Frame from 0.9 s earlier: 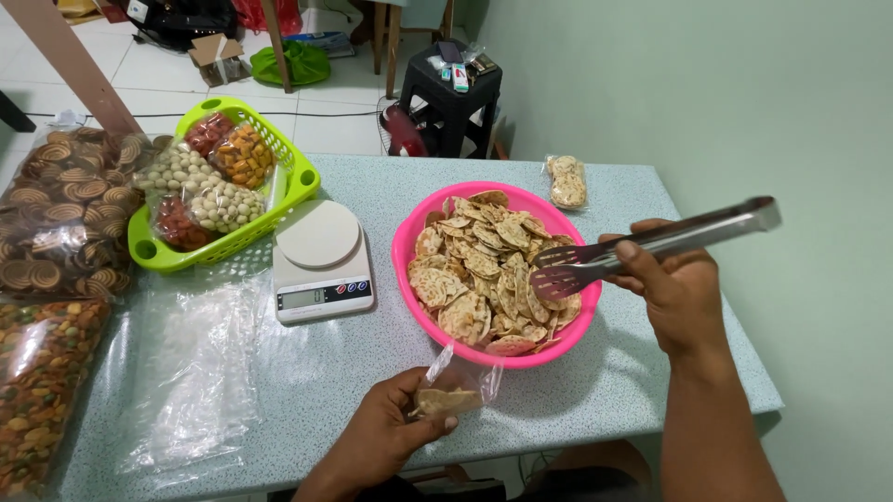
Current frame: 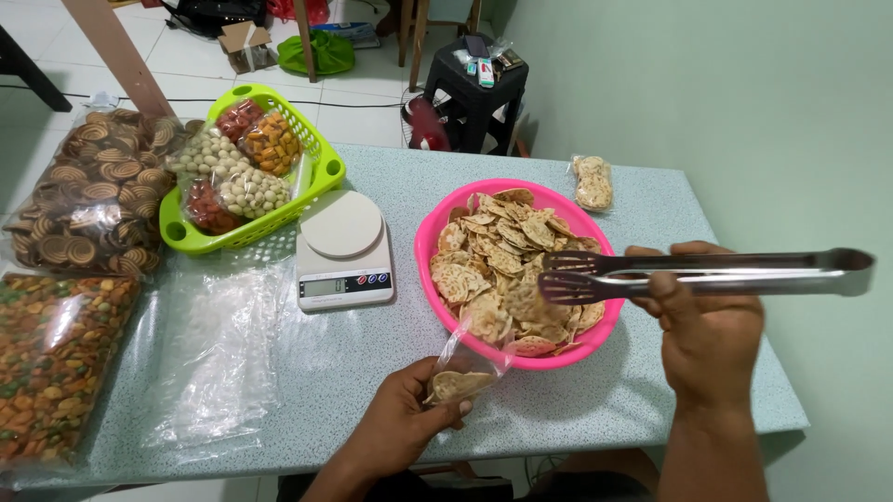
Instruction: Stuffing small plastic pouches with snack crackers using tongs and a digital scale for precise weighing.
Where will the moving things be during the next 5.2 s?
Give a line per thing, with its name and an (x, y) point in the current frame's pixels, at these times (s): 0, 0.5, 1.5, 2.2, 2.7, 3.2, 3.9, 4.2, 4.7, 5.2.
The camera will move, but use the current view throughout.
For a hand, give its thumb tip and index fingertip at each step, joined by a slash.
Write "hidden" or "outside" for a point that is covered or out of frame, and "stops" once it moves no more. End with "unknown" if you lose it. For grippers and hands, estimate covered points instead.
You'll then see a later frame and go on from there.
metal tongs: (705, 275) (707, 276) (777, 293) (675, 330) (739, 320) (673, 240) (709, 241) (735, 306) (702, 276) (683, 214)
small clear pouch with crackers: (463, 376) (465, 374) (473, 385) (475, 394) (471, 385) (462, 376) (467, 378) (471, 381) (468, 380) (455, 371)
round speckled cracker: (527, 303) (527, 303) (553, 315) (503, 371) (468, 391) (458, 382) hidden hidden hidden hidden
round speckled cracker: hidden hidden hidden hidden hidden hidden (521, 287) (531, 340) (462, 397) hidden
left hand: (469, 408)/(475, 372) (470, 408)/(475, 371) (472, 415)/(478, 379) (475, 422)/(480, 378) (474, 428)/(479, 375) (468, 417)/(473, 376) (471, 414)/(473, 383) (473, 414)/(473, 388) (468, 414)/(468, 360) (459, 393)/(471, 373)
right hand: (657, 273)/(677, 252) (664, 266)/(680, 253) (776, 286)/(819, 251) (578, 360)/(580, 319) (707, 338)/(746, 286) (630, 244)/(650, 221) (647, 259)/(673, 223) (656, 351)/(679, 270) (613, 336)/(629, 248) (624, 226)/(654, 196)

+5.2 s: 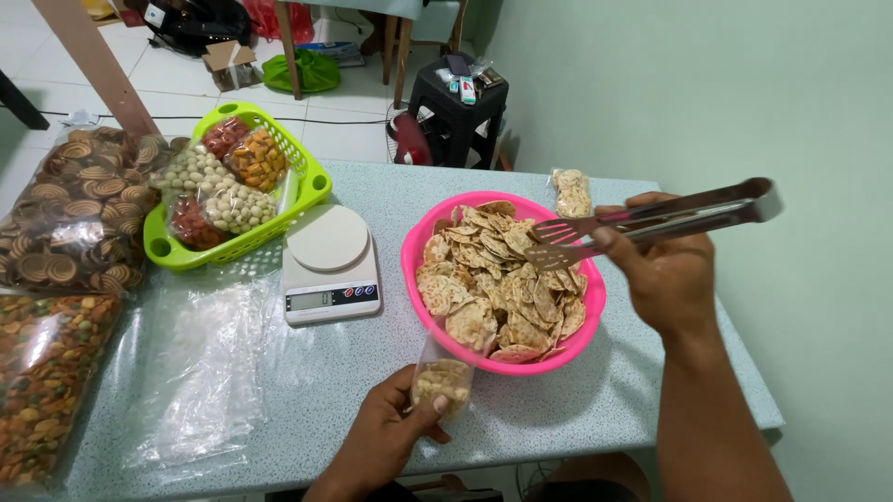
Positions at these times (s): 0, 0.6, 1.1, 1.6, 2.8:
metal tongs: (653, 222) (683, 227) (662, 263) (682, 249) (669, 239)
round speckled cracker: hidden (537, 238) (486, 321) (437, 384) hidden
left hand: (447, 400)/(458, 381) (454, 409)/(459, 380) stops
right hand: (599, 234)/(626, 205) (625, 229)/(656, 209) (619, 278)/(634, 244) (644, 254)/(663, 227) (640, 238)/(649, 229)

